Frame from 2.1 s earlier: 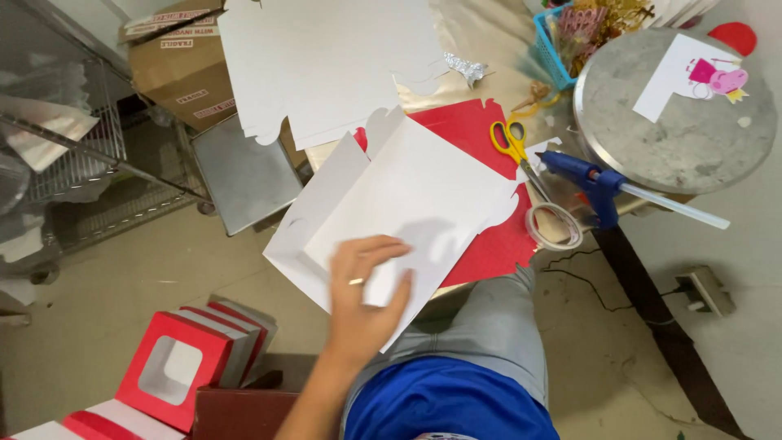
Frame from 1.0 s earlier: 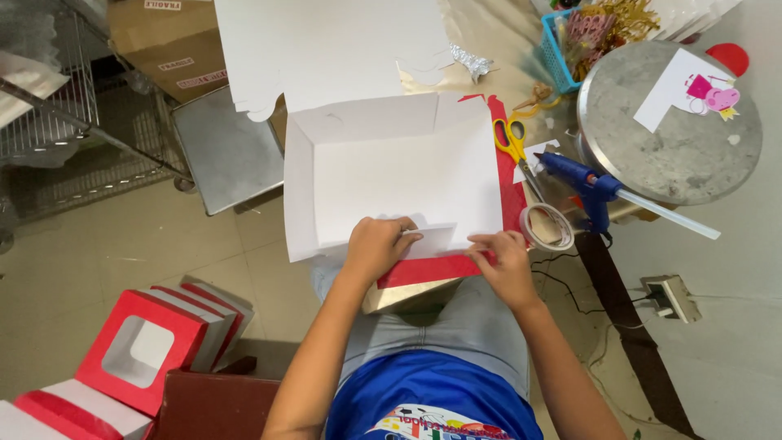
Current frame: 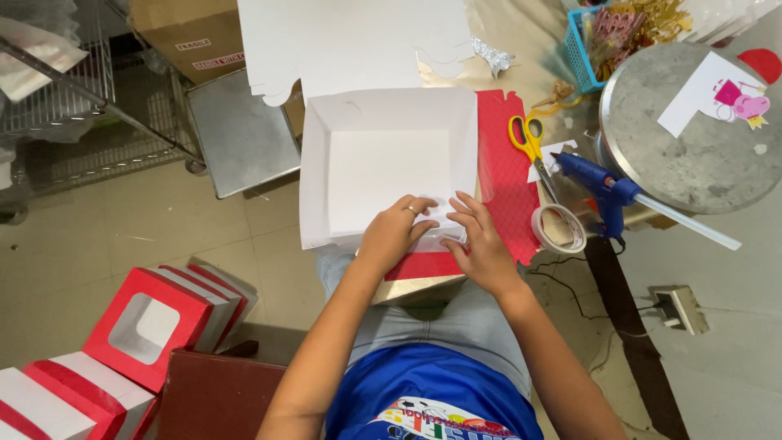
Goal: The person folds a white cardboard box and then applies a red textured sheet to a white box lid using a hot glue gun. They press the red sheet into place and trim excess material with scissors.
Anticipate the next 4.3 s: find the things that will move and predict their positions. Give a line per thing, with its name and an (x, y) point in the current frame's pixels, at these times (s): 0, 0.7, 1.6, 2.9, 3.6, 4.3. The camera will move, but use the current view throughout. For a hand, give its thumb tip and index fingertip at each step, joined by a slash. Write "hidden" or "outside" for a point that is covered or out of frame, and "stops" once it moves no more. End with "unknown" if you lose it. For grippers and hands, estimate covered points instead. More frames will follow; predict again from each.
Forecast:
left hand: (437, 222)/(433, 209) (441, 224)/(419, 179) (398, 241)/(394, 222) (433, 230)/(434, 216) (439, 218)/(438, 224) (431, 251)/(424, 254)
right hand: (442, 243)/(449, 215) (446, 241)/(455, 236) (513, 266)/(520, 247) (417, 269)/(447, 227) (420, 269)/(444, 233) (429, 270)/(446, 251)

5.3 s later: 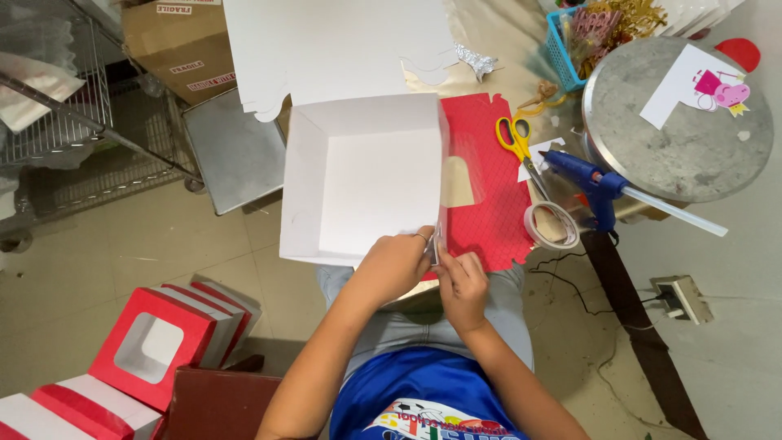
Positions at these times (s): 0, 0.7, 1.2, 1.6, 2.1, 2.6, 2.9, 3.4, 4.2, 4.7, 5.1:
white cardboard box: (364, 181) (368, 178) (415, 195) (420, 188) (385, 184) (337, 201) (330, 19) outside stops
red and white box lid sheet with window: (462, 186) (462, 186) (462, 186) (462, 186) (462, 186) (462, 186) (462, 186) (436, 187) (402, 221) stops
yellow-handled scissors: (520, 149) (520, 149) (520, 149) (520, 149) (520, 149) (520, 149) (520, 149) (520, 149) (506, 153) (546, 112) (533, 107)
roll of tape: (551, 226) (551, 226) (551, 226) (551, 226) (551, 226) (551, 226) (551, 226) (551, 226) (523, 184) (538, 146) (527, 147)
blue hot glue gun: (595, 182) (595, 182) (595, 182) (595, 182) (595, 182) (595, 182) (595, 182) (595, 182) (595, 182) (566, 173) (568, 176)
left hand: (426, 256)/(428, 232) (443, 253)/(432, 220) (350, 277)/(370, 251) (401, 286)/(401, 244) (367, 256)/(372, 248) (336, 187)/(355, 127) (335, 49)/outside (440, 285)/(432, 238) (371, 313)/(389, 285) (376, 317)/(389, 289) (379, 313)/(390, 284)
right hand: (440, 266)/(439, 244) (437, 270)/(440, 263) (555, 278)/(563, 261) (507, 257)/(503, 236) (520, 276)/(512, 256) (512, 294)/(521, 273) (511, 295)/(518, 274) (491, 291)/(498, 271) (499, 227)/(502, 200) (496, 174)/(512, 151) (495, 204)/(498, 204)

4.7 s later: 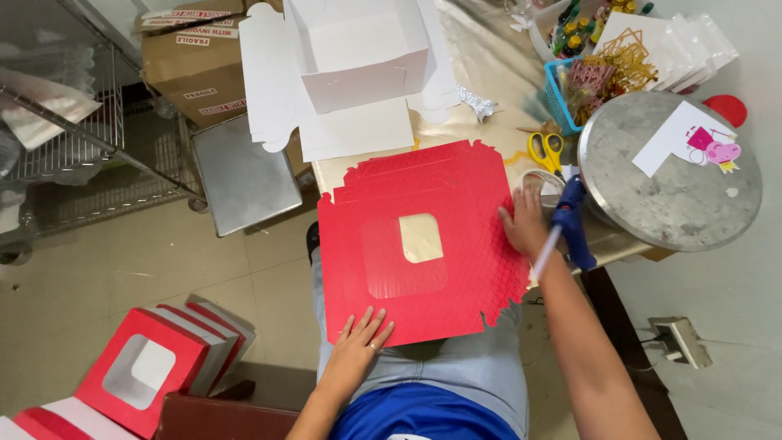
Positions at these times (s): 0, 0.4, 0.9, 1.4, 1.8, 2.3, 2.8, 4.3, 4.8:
yellow-handled scissors: (550, 160) (530, 161) stops
roll of tape: (541, 188) (527, 196) stops
blue hot glue gun: (568, 215) (571, 219) (544, 223) (547, 225) (582, 216) (581, 211) (580, 218) (572, 208) (572, 212)
right hand: (499, 212)/(516, 190) (499, 243)/(502, 242) (560, 251)/(600, 251) (550, 253)/(570, 227) (584, 243)/(597, 232) (584, 236)/(601, 223) (579, 244)/(593, 232) (569, 230)/(582, 224) (561, 234)/(567, 237)

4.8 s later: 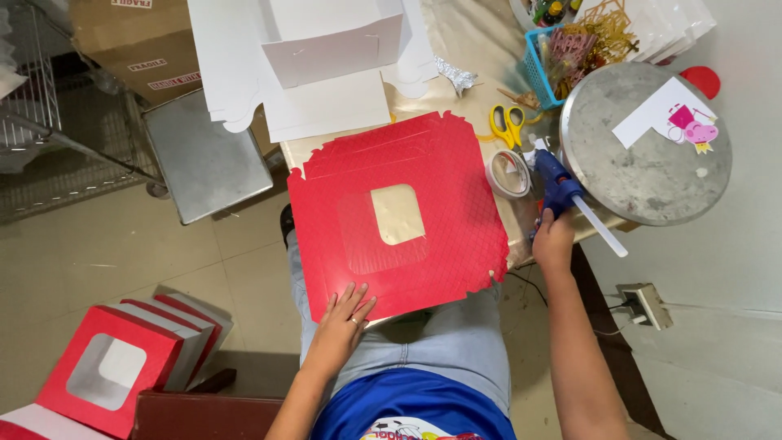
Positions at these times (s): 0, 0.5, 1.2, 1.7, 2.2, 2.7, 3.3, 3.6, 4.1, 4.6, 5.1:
red and white box lid sheet with window: (386, 232) (386, 232) (379, 223) (440, 300) (404, 277) (401, 273) stops
left hand: (364, 323)/(373, 298) (371, 329)/(374, 299) (353, 322)/(362, 296) (285, 342)/(312, 303) (369, 196)/(380, 181) (372, 200)/(374, 184) (368, 196)/(373, 189) (370, 203)/(376, 193) (392, 236)/(388, 207) (400, 237)/(395, 209) (398, 237)/(400, 211)
right hand: (545, 209)/(551, 212) (538, 222)/(576, 215) (462, 303)/(485, 271) (521, 287)/(518, 288) (493, 249)/(513, 220) (423, 209)/(420, 183) (418, 212)/(420, 193) (424, 215)/(421, 208) (416, 235)/(419, 210) (429, 235)/(436, 212) (408, 254)/(420, 214)

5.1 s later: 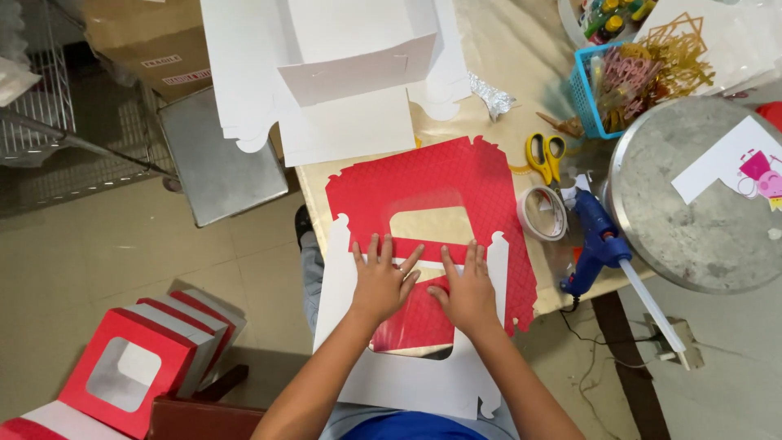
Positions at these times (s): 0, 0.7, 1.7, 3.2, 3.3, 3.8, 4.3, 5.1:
red and white box lid sheet with window: (415, 313) (418, 309) (416, 307) (414, 308) (414, 307) (415, 313) (434, 304) (444, 318)
left hand: (418, 274)/(422, 245) (425, 264)/(426, 234) (429, 264)/(429, 233) (427, 264)/(427, 235) (427, 264)/(427, 235) (430, 262)/(429, 238) (337, 285)/(328, 267) (363, 344)/(352, 318)
right hand: (428, 290)/(444, 248) (426, 283)/(447, 235) (421, 272)/(441, 229) (420, 275)/(439, 230) (421, 276)/(439, 229) (431, 282)/(445, 233) (490, 254)/(501, 246) (416, 250)/(432, 210)

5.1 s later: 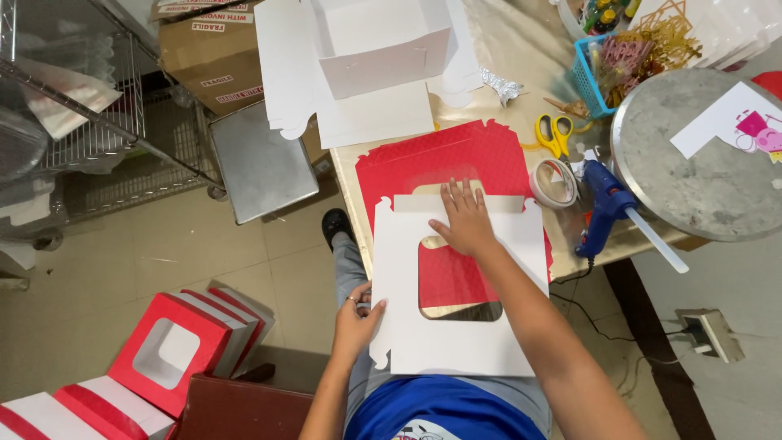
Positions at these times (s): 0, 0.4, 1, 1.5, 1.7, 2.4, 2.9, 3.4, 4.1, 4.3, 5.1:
red and white box lid sheet with window: (459, 280) (458, 283) (457, 284) (458, 282) (458, 282) (455, 286) (452, 285) (454, 293) (460, 281) (441, 228) (454, 242)
left hand: (385, 303)/(375, 283) (381, 259)/(373, 246) (399, 226)/(378, 202) (416, 224)/(388, 200) (410, 229)/(384, 203) (422, 236)/(396, 210) (424, 241)/(400, 214) (432, 241)/(403, 215) (401, 306)/(390, 276) (404, 276)/(384, 243) (430, 281)/(402, 249)
right hand: (433, 220)/(446, 184) (431, 226)/(438, 191) (428, 228)/(432, 195) (427, 229)/(431, 194) (427, 229)/(431, 195) (424, 230)/(429, 197) (424, 231)/(428, 197) (425, 234)/(429, 199) (390, 267)/(403, 261) (393, 228)/(401, 213) (410, 247)/(424, 248)

